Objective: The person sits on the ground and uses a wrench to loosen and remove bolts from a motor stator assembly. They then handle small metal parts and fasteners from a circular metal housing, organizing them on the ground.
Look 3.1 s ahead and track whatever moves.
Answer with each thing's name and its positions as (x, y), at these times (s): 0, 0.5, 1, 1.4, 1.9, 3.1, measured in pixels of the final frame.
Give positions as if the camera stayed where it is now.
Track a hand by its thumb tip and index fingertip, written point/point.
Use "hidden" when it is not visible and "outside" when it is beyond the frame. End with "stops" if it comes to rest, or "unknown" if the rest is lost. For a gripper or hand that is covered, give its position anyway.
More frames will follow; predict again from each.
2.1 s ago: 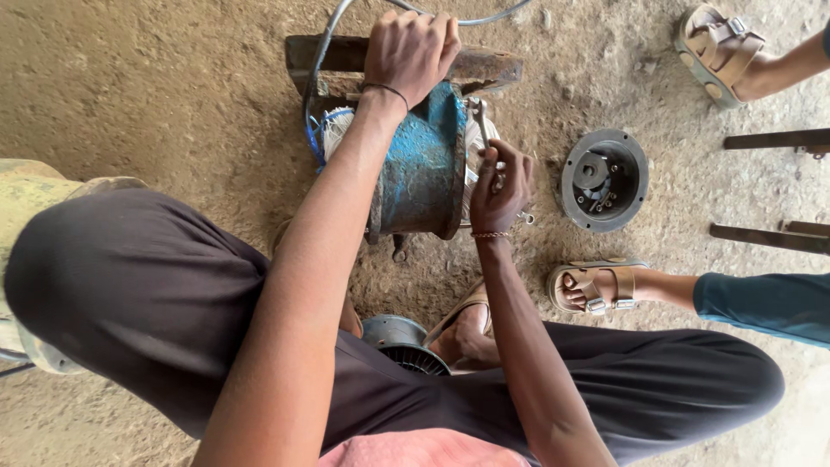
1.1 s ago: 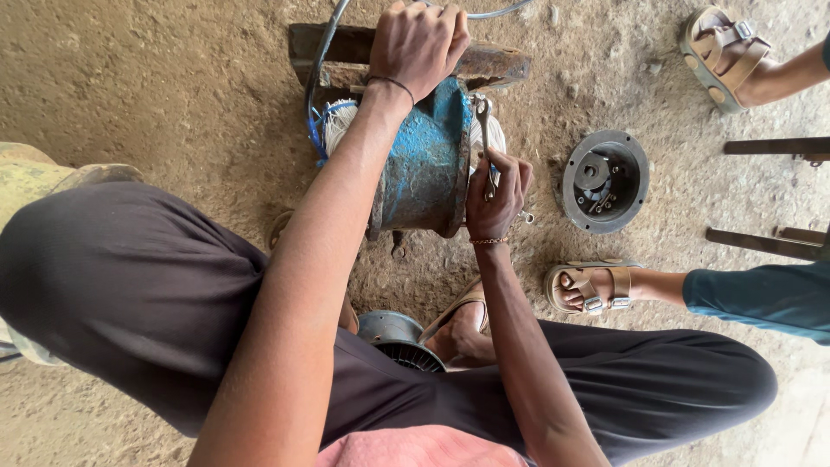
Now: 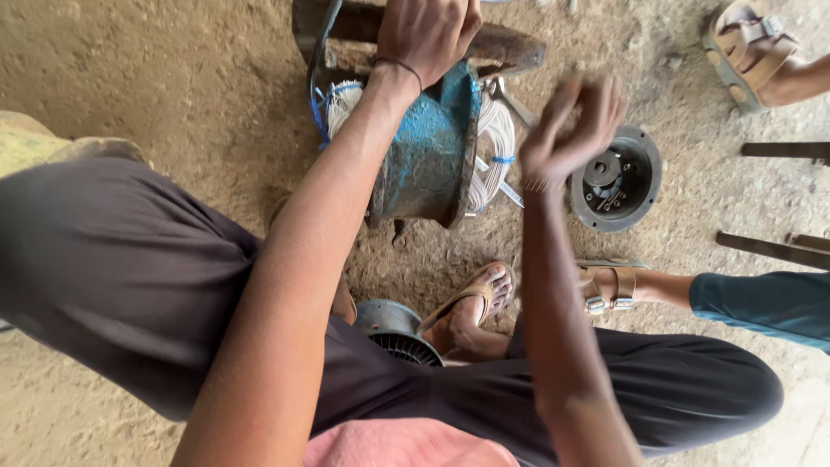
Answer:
small open-ended wrench: (524, 114) (584, 95) (646, 76) (502, 131) (495, 131) (526, 52)

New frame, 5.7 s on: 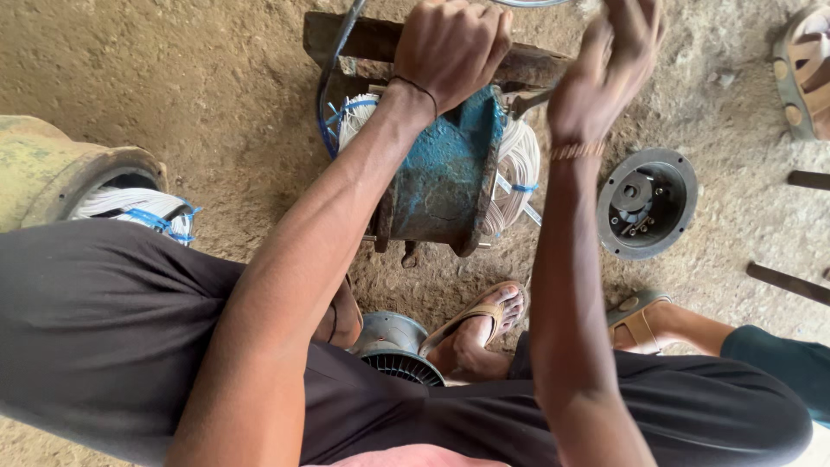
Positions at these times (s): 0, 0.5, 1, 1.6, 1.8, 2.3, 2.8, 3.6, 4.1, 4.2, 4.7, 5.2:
small open-ended wrench: (547, 96) (558, 60) (698, 86) (562, 88) (594, 109) (533, 155) (523, 144) (540, 91) (524, 96) (530, 100) (525, 94) (519, 93)
left hand: (510, 14)/(479, 35) (512, 15)/(485, 30) (624, 106)/(631, 52) (579, 91)/(588, 75) (595, 119)/(603, 79) (491, 23)/(480, 16) (501, 21)/outside (511, 33)/(490, 26) (491, 26)/(470, 30) (492, 27)/(471, 27) (495, 26)/(470, 26) (487, 24)/(463, 26)
right hand: (603, 19)/outside (582, 15)/(575, 27) (697, 75)/(657, 91) (569, 129)/(581, 113) (568, 109)/(559, 114) (530, 146)/(527, 141) (536, 120)/(529, 115) (522, 80)/(514, 92) (511, 82)/(500, 96) (511, 87)/(504, 91) (514, 85)/(504, 100) (497, 99)/(498, 90)

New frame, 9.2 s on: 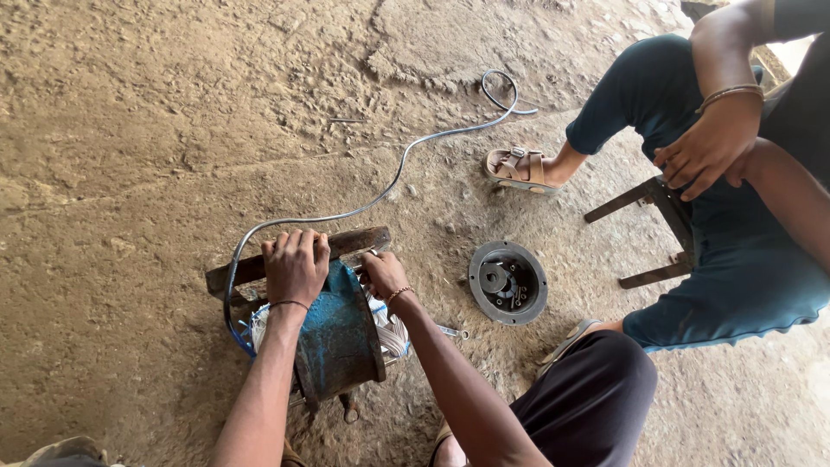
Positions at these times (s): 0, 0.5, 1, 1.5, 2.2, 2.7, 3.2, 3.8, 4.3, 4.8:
small open-ended wrench: (372, 256) (373, 255) (394, 270) (441, 351) (396, 353) hidden hidden (390, 368) (396, 362) (405, 374)
grey power cable: (383, 195) (383, 195) (383, 195) (370, 196) (412, 165) (489, 353) (484, 332) (437, 305) stops
left hand: (324, 235)/(314, 241) (324, 234)/(314, 241) (326, 234)/(315, 241) (276, 232)/(268, 221) (389, 238)/(390, 250) (486, 420)/(466, 414) (444, 328)/(452, 324) (310, 382)/(328, 395) (339, 380)/(321, 392) (372, 381)/(347, 384)
right hand: (365, 254)/(361, 273) (365, 253)/(365, 274) (386, 272)/(381, 274) (426, 345)/(424, 359) (390, 351)/(389, 357) (392, 354)/(394, 361) (406, 355)/(404, 371) (370, 373)/(373, 386) (379, 364)/(387, 382) (388, 382)/(400, 378)

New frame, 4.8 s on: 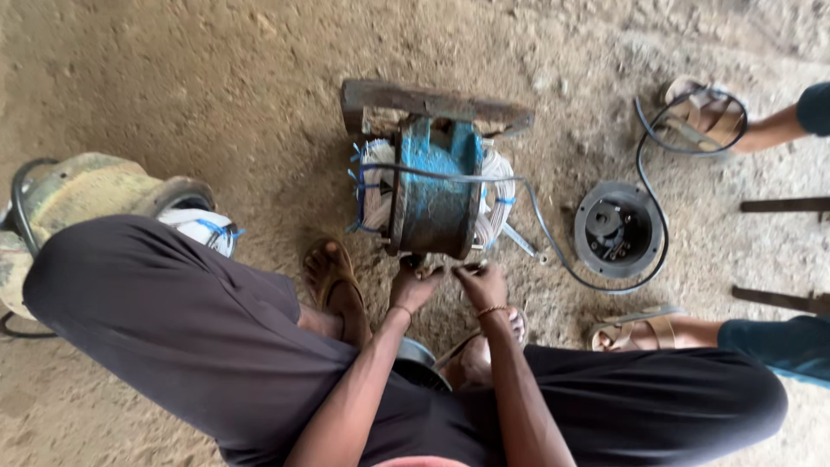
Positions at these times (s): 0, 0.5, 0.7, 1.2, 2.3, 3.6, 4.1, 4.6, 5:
blue motor stator assembly with white windings: (436, 179) (435, 179) (436, 181) (437, 165) (445, 67) (464, 17) (471, 98) stops
small open-ended wrench: (472, 269) (454, 269) (459, 266) (471, 258) hidden (554, 138) hidden hidden hidden
grey power cable: (542, 223) (542, 223) (542, 223) (542, 223) (539, 51) (587, 105) (530, 165) stops
blue spoked bearing housing: hidden hidden hidden hidden hidden hidden (591, 391) (591, 391) (556, 435)
left hand: (443, 259)/(419, 251) (436, 250)/(432, 254) (437, 244)/(428, 256) (444, 251)/(438, 256) (453, 98)/(442, 150) outside unknown
right hand: (455, 268)/(464, 270) (435, 267)/(436, 268) (441, 259)/(448, 266) (451, 249)/(457, 249) (548, 80)/(544, 93) (550, 144)/(532, 120) (559, 421)/(552, 420) (453, 374)/(446, 377) (453, 363)/(445, 368)

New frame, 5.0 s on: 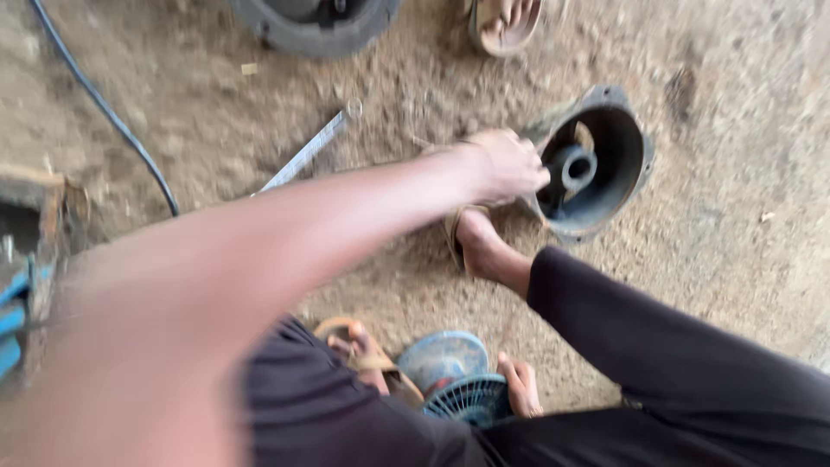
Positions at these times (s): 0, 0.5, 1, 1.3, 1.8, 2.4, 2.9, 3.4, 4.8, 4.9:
small open-ended wrench: hidden hidden hidden hidden hidden (746, 399) (632, 276) (591, 302) (503, 336) (503, 336)
blue spoked bearing housing: (581, 165) (574, 153) (651, 217) (607, 204) (579, 161) (453, 188) (405, 170) (404, 167) (368, 318) (368, 318)
left hand: (519, 189)/(527, 181) (554, 199)/(546, 198) (702, 160)/(710, 143) (610, 224)/(625, 166) (545, 205)/(542, 199) (438, 112)/(410, 115) (457, 178)/(431, 143) (443, 205)/(464, 149) (25, 112)/(54, 43) (15, 126)/(45, 58)
right hand: (456, 202)/(459, 211) (472, 205)/(479, 219) (566, 147)/(563, 171) (617, 333)/(597, 342) (802, 423)/(743, 414) (669, 273)/(626, 293) (547, 198)/(545, 209) (491, 209)/(513, 186) (374, 37)/outside (378, 43)/(340, 10)

